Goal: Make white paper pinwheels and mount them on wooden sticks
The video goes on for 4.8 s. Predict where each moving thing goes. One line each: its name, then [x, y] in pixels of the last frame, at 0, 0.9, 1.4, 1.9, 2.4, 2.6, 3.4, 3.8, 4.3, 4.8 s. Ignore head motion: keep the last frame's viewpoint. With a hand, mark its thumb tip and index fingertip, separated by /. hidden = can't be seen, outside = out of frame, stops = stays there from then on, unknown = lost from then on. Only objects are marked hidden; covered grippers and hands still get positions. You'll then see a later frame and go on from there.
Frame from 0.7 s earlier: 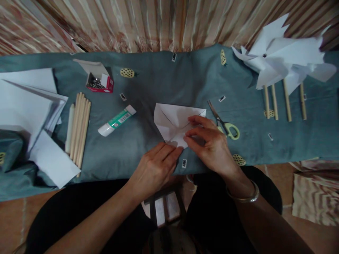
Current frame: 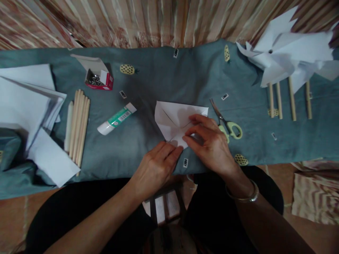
left hand: [179, 159]/[185, 149] [180, 159]/[185, 151] [181, 159]/[183, 152] [178, 157]/[182, 149] [155, 135]/[162, 133] [174, 150]/[176, 142] [178, 157]/[179, 154] [178, 159]/[179, 155] [182, 162]/[188, 153] [182, 161]/[188, 153]
right hand: [187, 136]/[184, 138] [187, 138]/[175, 134] [185, 142]/[173, 135] [200, 118]/[196, 98] [203, 128]/[203, 116] [203, 132]/[203, 122] [203, 146]/[196, 140] [193, 139]/[190, 140] [189, 135]/[185, 138] [189, 135]/[184, 138]

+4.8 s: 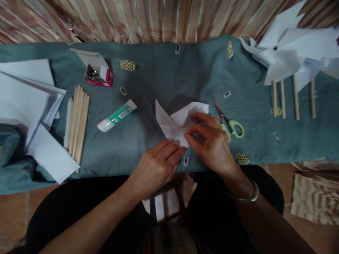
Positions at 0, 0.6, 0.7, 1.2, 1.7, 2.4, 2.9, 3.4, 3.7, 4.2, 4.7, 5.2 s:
white paper pinwheel: [181, 128] [181, 128] [181, 128] [180, 128] [179, 128] [177, 123] [177, 121] [176, 120] [176, 121] [176, 125] stops
left hand: [182, 159]/[188, 151] [183, 159]/[187, 151] [183, 160]/[187, 151] [183, 159]/[185, 151] [183, 158]/[184, 151] [158, 137]/[166, 132] [190, 151]/[188, 145] [180, 149]/[179, 149] [176, 149]/[177, 148] [172, 154]/[173, 153] [178, 156]/[182, 146] [180, 158]/[184, 150]
right hand: [190, 133]/[184, 136] [189, 134]/[179, 134] [188, 135]/[178, 133] [186, 138]/[178, 134] [187, 136]/[176, 135] [207, 121]/[205, 103] [216, 120]/[205, 114] [219, 128]/[204, 125] [213, 131]/[203, 126] [203, 137]/[196, 135] [187, 130]/[182, 132] [184, 129]/[179, 130]

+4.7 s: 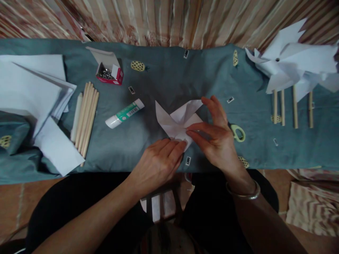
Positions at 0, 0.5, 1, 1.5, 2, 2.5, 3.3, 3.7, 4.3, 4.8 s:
white paper pinwheel: [182, 126] [181, 126] [180, 126] [180, 126] [180, 126] [181, 125] [177, 125] [180, 125] [173, 123] [171, 128]
left hand: [183, 155]/[186, 146] [184, 157]/[188, 150] [184, 157]/[188, 150] [186, 157]/[188, 151] [185, 156]/[189, 150] [173, 148]/[178, 143] [166, 134]/[166, 124] [162, 129]/[165, 127] [172, 129]/[172, 120] [177, 137]/[170, 124]
right hand: [192, 131]/[186, 132] [189, 129]/[184, 130] [188, 129]/[183, 130] [189, 129]/[184, 130] [187, 130]/[180, 133] [189, 137]/[172, 128] [190, 136]/[178, 133] [191, 133]/[177, 131] [178, 142]/[171, 127] [165, 172]/[170, 132]

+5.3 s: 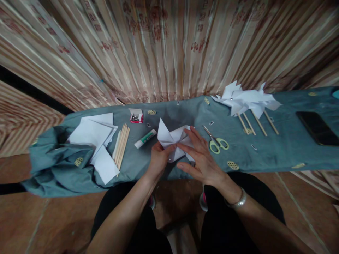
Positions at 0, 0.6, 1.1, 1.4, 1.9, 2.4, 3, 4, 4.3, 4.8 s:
white paper pinwheel: [175, 143] [155, 130] [101, 117] [104, 115] [109, 114] [112, 115] [111, 115] [116, 115] [145, 120] [158, 126]
left hand: [178, 144]/[175, 140] [156, 131]/[153, 129] [104, 121]/[102, 121] [106, 119]/[105, 119] [112, 117]/[110, 118] [115, 118]/[114, 119] [113, 118]/[112, 117] [119, 117]/[116, 117] [147, 122]/[143, 120] [159, 127]/[156, 126]
right hand: [176, 165]/[176, 145] [195, 133]/[193, 132] [140, 119]/[137, 121] [133, 120]/[132, 117] [132, 120]/[130, 114] [130, 116]/[129, 115] [131, 118]/[132, 116] [167, 129]/[165, 132] [187, 143]/[185, 145] [188, 141]/[186, 142]

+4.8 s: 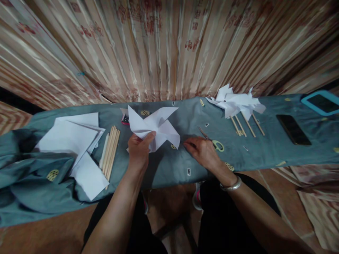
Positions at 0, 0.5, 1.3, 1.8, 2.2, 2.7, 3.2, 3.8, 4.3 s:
white paper pinwheel: [155, 130] [161, 133] [175, 138] [183, 142] stops
left hand: [157, 131]/[153, 130] [162, 134]/[157, 132] [175, 140]/[171, 135] [183, 144]/[180, 139] [184, 145]/[181, 139] [184, 145]/[180, 139] [185, 146]/[181, 140] [189, 146]/[184, 139] [187, 144]/[182, 139]
right hand: [186, 144]/[184, 145] [188, 148]/[186, 151] [192, 147]/[190, 148] [189, 147]/[186, 147] [189, 147]/[187, 148] [189, 147]/[188, 148] [189, 148]/[188, 149] [189, 148]/[189, 148] [189, 147]/[188, 147]

